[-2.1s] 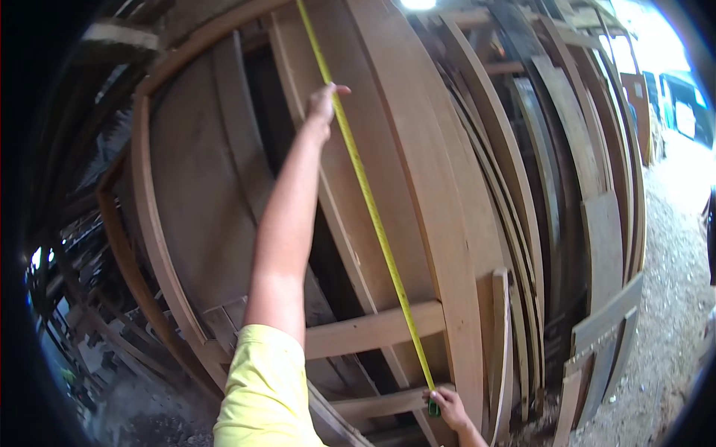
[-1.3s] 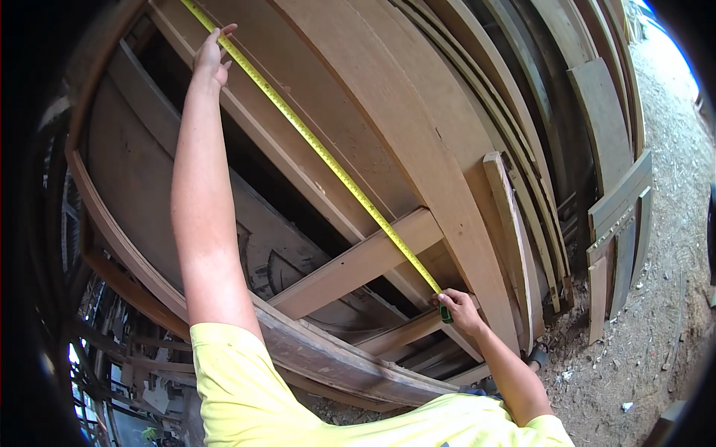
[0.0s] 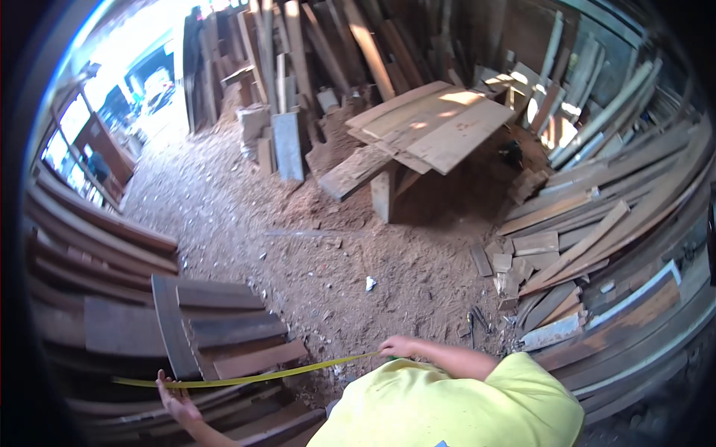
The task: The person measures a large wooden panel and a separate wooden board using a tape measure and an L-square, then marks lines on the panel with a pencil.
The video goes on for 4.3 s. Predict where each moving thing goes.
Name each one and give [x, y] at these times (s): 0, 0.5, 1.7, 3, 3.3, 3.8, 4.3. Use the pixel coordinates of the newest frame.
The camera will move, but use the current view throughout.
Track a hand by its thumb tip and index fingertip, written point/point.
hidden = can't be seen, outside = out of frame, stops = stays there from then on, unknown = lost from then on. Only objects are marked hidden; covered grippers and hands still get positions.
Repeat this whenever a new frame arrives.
green tape measure with yellow blade: [392, 354] [495, 296] [524, 202] [504, 109] [501, 112] stops
left hand: [157, 381]/[158, 371] [293, 207]/[288, 207] [406, 182]/[405, 183] [425, 187]/[414, 188] [491, 199]/[484, 204] [471, 166]/[467, 177] [471, 162]/[468, 171]
right hand: [380, 355]/[380, 355] [492, 309]/[489, 314] [520, 197]/[523, 203] [498, 108]/[500, 109] [497, 111]/[498, 112] stops

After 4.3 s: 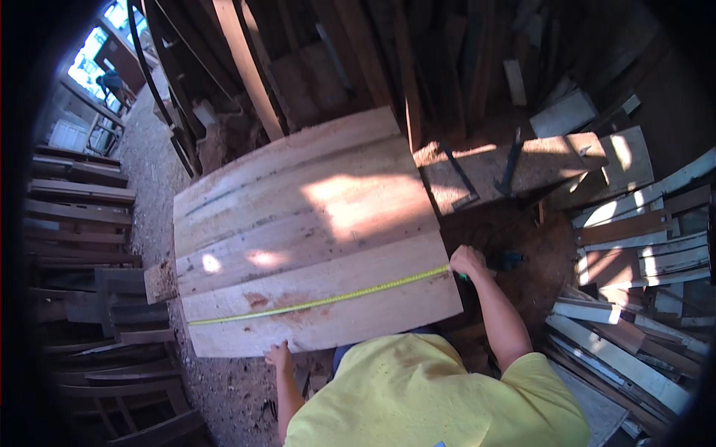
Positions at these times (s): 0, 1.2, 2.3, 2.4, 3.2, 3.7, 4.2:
green tape measure with yellow blade: [461, 274] [461, 272] [412, 328] [403, 338] [410, 304] [476, 187] [479, 178]
left hand: [287, 339]/[277, 344] [288, 335]/[280, 344] [246, 315]/[253, 308] [235, 318]/[242, 309] [341, 292]/[353, 292] [345, 334]/[344, 331] [346, 336]/[345, 331]
right hand: [452, 266]/[458, 262] [462, 257]/[468, 255] [485, 273]/[489, 270] [476, 284]/[479, 281] [405, 285]/[405, 292] [467, 174]/[473, 174] [462, 194]/[471, 189]

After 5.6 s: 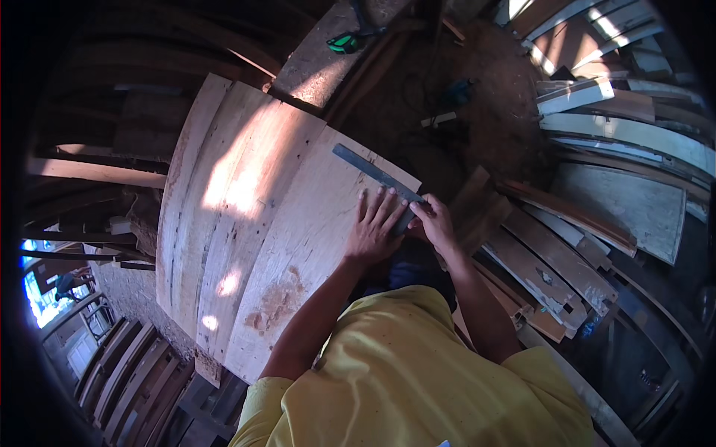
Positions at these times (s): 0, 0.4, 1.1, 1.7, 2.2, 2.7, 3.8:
left hand: [404, 237]/[406, 200] [403, 236]/[407, 198] [405, 234]/[403, 191] [391, 193]/[359, 160] [392, 183]/[347, 151] stops
right hand: [412, 204]/[414, 206] [415, 201]/[415, 205] [415, 196]/[415, 201] [418, 198]/[424, 193] [685, 230]/[686, 161] [380, 348]/[361, 327] [405, 141]/[400, 137]

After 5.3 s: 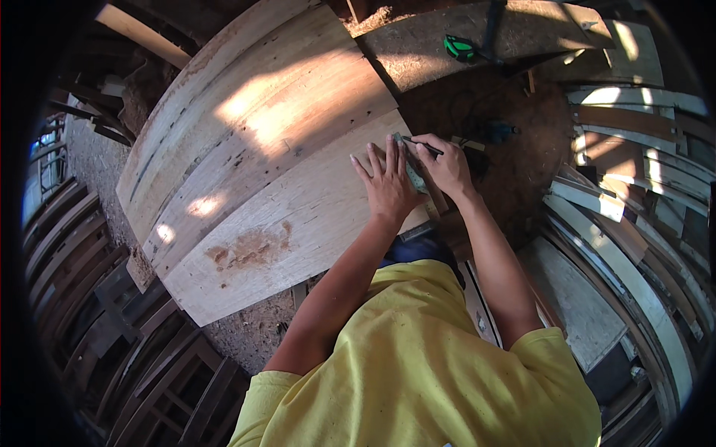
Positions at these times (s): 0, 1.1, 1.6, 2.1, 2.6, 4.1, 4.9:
metal L-square with black handle: [415, 173] [414, 174] [413, 176] [411, 176] [413, 172] [418, 181] [213, 219]
dark pencil: [424, 145] [422, 145] [427, 158] [422, 145] [421, 146] [421, 217] [475, 228]
left hand: [424, 197]/[400, 143] [425, 198]/[398, 142] [423, 196]/[397, 141] [421, 196]/[398, 140] [424, 196]/[399, 143] [404, 180]/[387, 130] [235, 238]/[228, 231]
right hand: [419, 147]/[418, 140] [420, 147]/[416, 137] [425, 158]/[419, 147] [419, 145]/[417, 136] [419, 146]/[416, 138] [418, 215]/[417, 215] [470, 225]/[484, 190]

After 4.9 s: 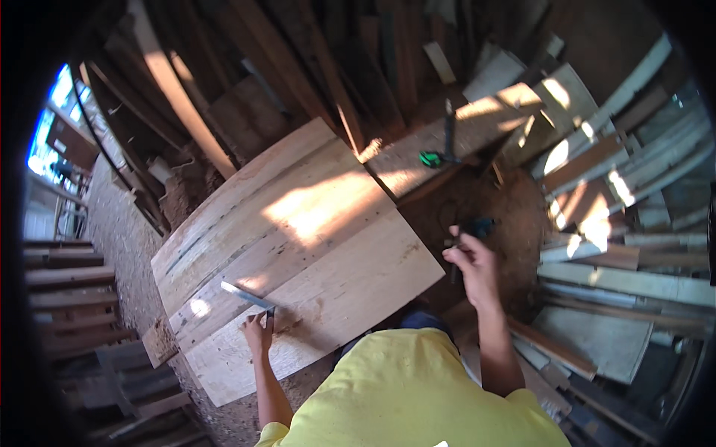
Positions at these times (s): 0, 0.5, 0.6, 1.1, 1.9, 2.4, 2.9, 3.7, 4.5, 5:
metal L-square with black handle: [253, 298] [235, 314] stops
long narrow wooden board: [331, 78] [331, 78] [331, 78] [331, 78] [334, 67] [338, 67] [346, 55] [75, 238] [261, 319] [332, 279]
left hand: [269, 319]/[263, 313] [333, 262]/[324, 256] [347, 244]/[333, 231] [331, 197]/[307, 199] unknown

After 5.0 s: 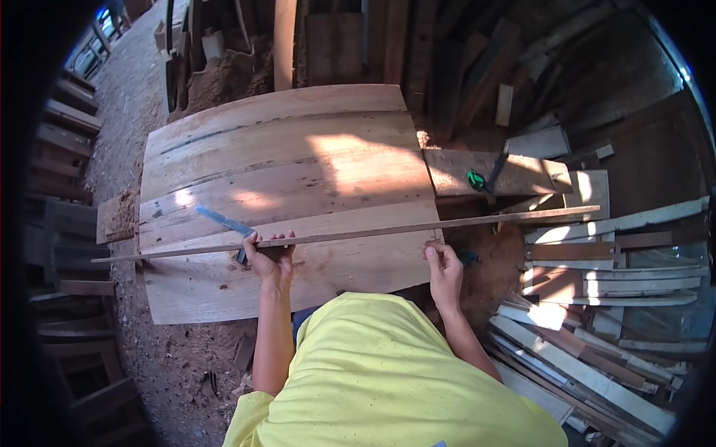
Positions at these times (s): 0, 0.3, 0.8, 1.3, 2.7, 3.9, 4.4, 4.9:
long narrow wooden board: [352, 235] [361, 243] [360, 259] [332, 276] [414, 323] [401, 310] [426, 325] [438, 345]
left hand: [252, 232]/[260, 236] [250, 241]/[258, 245] [257, 253]/[263, 249] [267, 270]/[265, 254] [362, 268]/[373, 262] [401, 297]/[386, 312] [392, 239]/[385, 242] [456, 321]/[448, 325]
right hand: [430, 248]/[428, 250] [436, 249]/[429, 253] [433, 266]/[434, 275] [428, 257]/[434, 260] [462, 356]/[456, 365] [449, 385]/[444, 389] [454, 383]/[451, 378] [463, 323]/[461, 315]

